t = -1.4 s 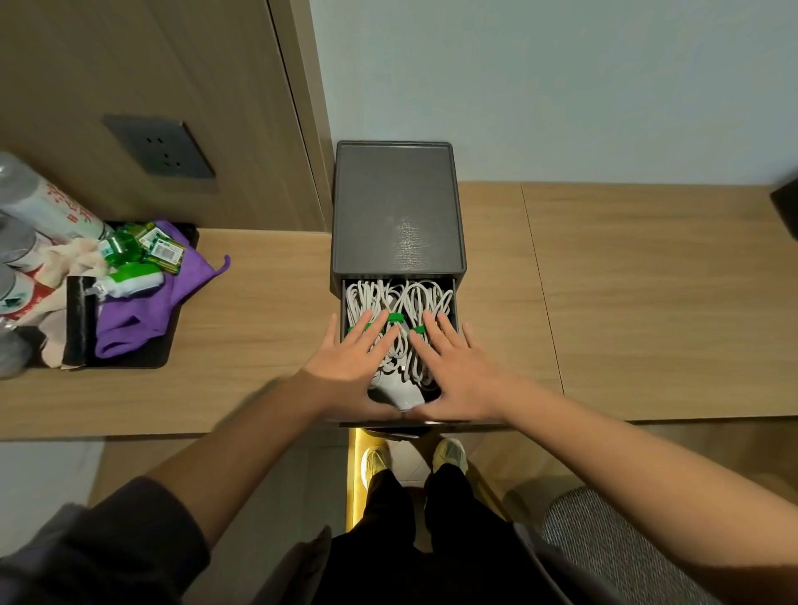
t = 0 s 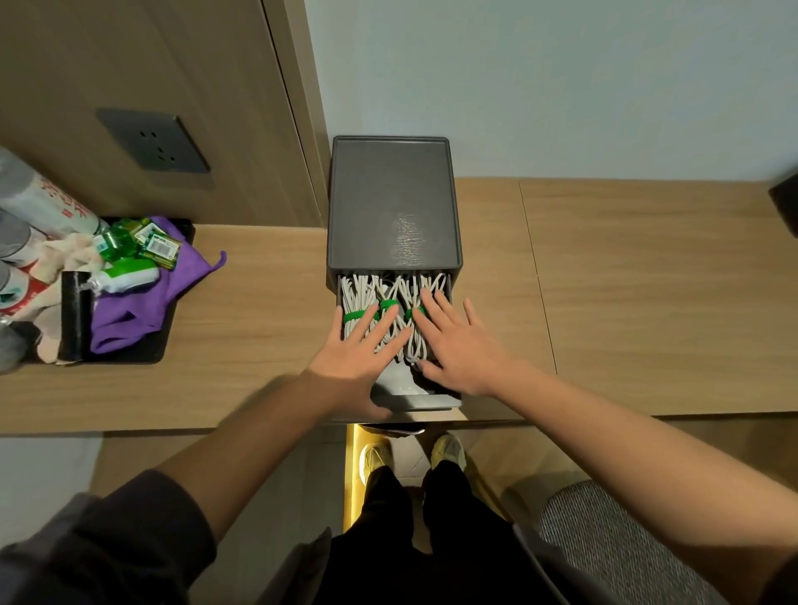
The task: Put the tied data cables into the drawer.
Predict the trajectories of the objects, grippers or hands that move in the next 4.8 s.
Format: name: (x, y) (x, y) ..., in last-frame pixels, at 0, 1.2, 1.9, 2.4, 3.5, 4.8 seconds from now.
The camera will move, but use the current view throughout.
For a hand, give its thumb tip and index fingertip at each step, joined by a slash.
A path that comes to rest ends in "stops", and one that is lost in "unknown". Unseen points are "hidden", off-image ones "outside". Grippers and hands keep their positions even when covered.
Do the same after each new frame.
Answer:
dark gray plastic drawer: (399, 344) (397, 337) (399, 337) (395, 337) (396, 334) (394, 316)
white cable bundle with green tie: (359, 314) (358, 314) (361, 312) (359, 310) (364, 305) (361, 288)
white cable bundle with green tie: (421, 316) (421, 316) (418, 319) (415, 320) (415, 311) (417, 297)
left hand: (395, 412)/(410, 322) (380, 396)/(412, 325) (382, 399)/(406, 315) (382, 399)/(404, 313) (397, 383)/(404, 299) (391, 345)/(391, 301)
right hand: (415, 357)/(413, 303) (421, 399)/(405, 309) (402, 340)/(419, 283) (400, 352)/(416, 291) (405, 336)/(416, 280) (406, 343)/(413, 288)

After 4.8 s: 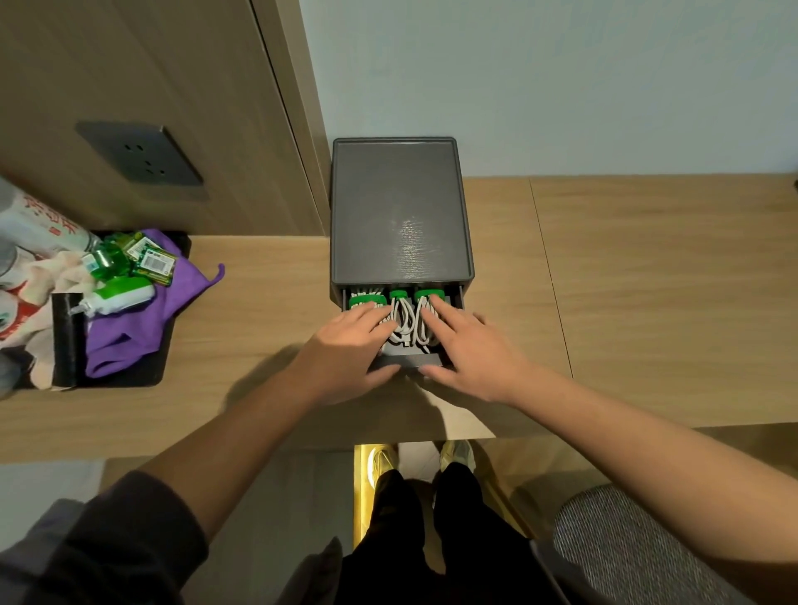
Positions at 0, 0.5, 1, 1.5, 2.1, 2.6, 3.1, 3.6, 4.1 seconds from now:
dark gray plastic drawer: (403, 332) (404, 329) (403, 327) (404, 327) (403, 320) (405, 309) (406, 303) (404, 295) (403, 294)
left hand: (400, 364)/(399, 316) (390, 363)/(397, 298) (389, 351)/(397, 299) (373, 364)/(378, 314) (381, 347)/(376, 263) (385, 324)/(377, 242) (384, 316)/(376, 235) (382, 297)/(374, 220) (380, 294)/(371, 221)
right hand: (415, 362)/(421, 301) (428, 366)/(420, 293) (429, 354)/(421, 288) (449, 361)/(437, 316) (437, 352)/(431, 264) (433, 327)/(422, 251) (432, 313)/(418, 240) (424, 296)/(414, 229) (424, 293)/(414, 227)

